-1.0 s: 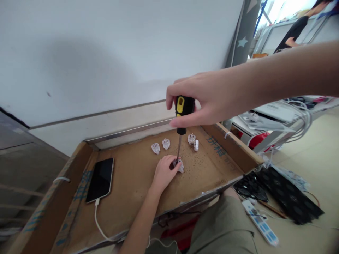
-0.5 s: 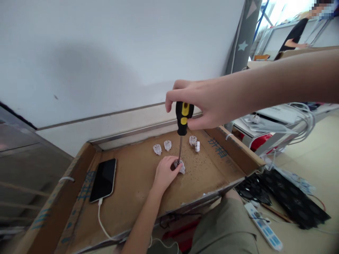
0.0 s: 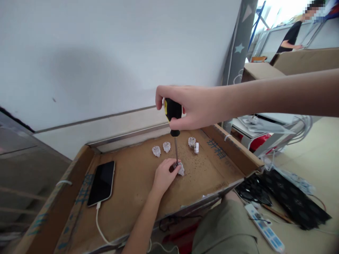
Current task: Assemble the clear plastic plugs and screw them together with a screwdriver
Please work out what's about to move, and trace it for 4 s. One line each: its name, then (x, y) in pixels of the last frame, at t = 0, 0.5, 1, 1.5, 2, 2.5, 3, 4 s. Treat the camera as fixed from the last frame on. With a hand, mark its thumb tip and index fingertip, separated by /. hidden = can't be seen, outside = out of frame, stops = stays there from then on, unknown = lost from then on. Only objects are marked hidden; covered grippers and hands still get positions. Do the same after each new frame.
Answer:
black and yellow screwdriver: (175, 130) (177, 129) (177, 128) (175, 130) (178, 131) (184, 128) (183, 112) (214, 165)
left hand: (180, 166)/(181, 163) (179, 166)/(180, 163) (181, 168)/(180, 163) (182, 169)/(181, 163) (182, 169)/(182, 163) (182, 169)/(180, 163) (173, 161)/(174, 159) (166, 160)/(166, 156)
right hand: (171, 123)/(162, 113) (167, 117)/(166, 110) (174, 120)/(164, 112) (176, 123)/(160, 115) (167, 106)/(175, 105) (181, 96)/(188, 99) (182, 74)/(188, 87) (223, 180)/(226, 168)

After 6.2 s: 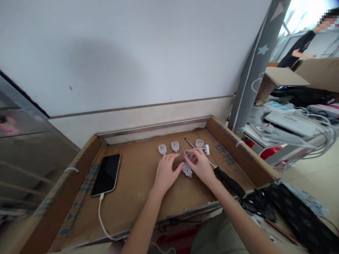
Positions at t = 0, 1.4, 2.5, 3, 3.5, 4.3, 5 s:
black and yellow screwdriver: (219, 173) (219, 173) (219, 173) (220, 169) (269, 154) (257, 156) (245, 155)
clear plastic plug cover: (190, 157) (195, 155) (205, 172) (197, 172) stops
left hand: (183, 165)/(181, 157) (174, 146)/(174, 142) (194, 160)/(195, 161) (201, 173)/(202, 173) (200, 173)/(201, 172) (188, 161)/(194, 163) (201, 172)/(200, 170)
right hand: (187, 157)/(188, 152) (196, 153)/(197, 149) (258, 208)/(258, 215) (234, 186)/(235, 173) (310, 120)/(294, 131) (304, 121)/(283, 137) (278, 119)/(268, 134)

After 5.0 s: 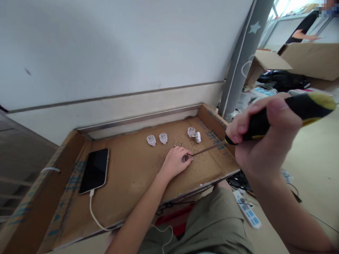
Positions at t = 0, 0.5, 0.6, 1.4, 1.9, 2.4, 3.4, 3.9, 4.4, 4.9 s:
black and yellow screwdriver: (237, 137) (231, 135) (231, 133) (229, 116) (215, 114) (216, 112) (219, 103) (206, 107) (224, 112) (219, 114)
right hand: (271, 96)/(258, 114) (258, 98)/(252, 114) (256, 94)/(247, 111) (238, 100)/(228, 105) (212, 101)/(216, 74) unknown

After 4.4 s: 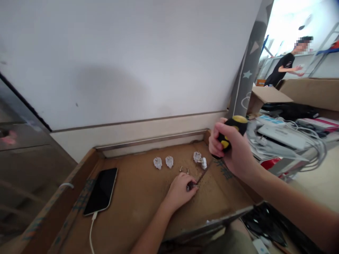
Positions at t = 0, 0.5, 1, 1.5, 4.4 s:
black and yellow screwdriver: (220, 150) (217, 152) (213, 154) (210, 152) (210, 143)
clear plastic plug cover: (192, 186) (190, 183) (189, 182) (189, 181) (200, 170)
right hand: (214, 124)/(219, 136) (213, 128)/(219, 139) (210, 131)/(214, 143) (206, 128)/(210, 138) (209, 116)/(206, 133)

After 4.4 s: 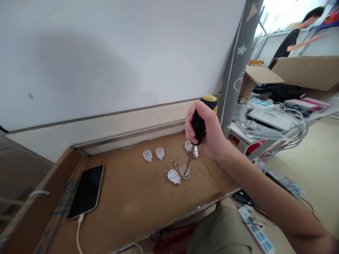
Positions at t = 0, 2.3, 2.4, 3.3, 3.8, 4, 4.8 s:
black and yellow screwdriver: (198, 137) (197, 143) (196, 146) (208, 144) (206, 141) (204, 142) (204, 137)
clear plastic plug cover: (185, 171) (180, 177) (179, 178) (180, 177) (181, 173) stops
right hand: (195, 103)/(192, 124) (203, 142)/(192, 129) (204, 145)/(187, 129) (223, 143)/(210, 131) (218, 141)/(208, 134) (216, 141)/(204, 135) (214, 135)/(205, 127)

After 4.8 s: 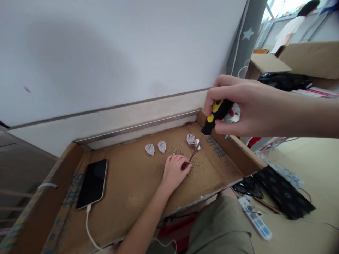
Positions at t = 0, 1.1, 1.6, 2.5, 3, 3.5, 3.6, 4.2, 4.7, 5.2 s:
black and yellow screwdriver: (208, 127) (214, 131) (210, 130) (209, 131) (208, 132) (210, 131) (210, 130) (208, 131) (205, 133) (204, 133)
right hand: (219, 125)/(209, 117) (213, 121)/(215, 107) (222, 120)/(208, 111) (212, 126)/(209, 114) (212, 126)/(208, 114) (212, 126)/(210, 112) (212, 126)/(211, 112) (210, 127)/(207, 114) (206, 128)/(204, 115) (203, 128)/(202, 112)

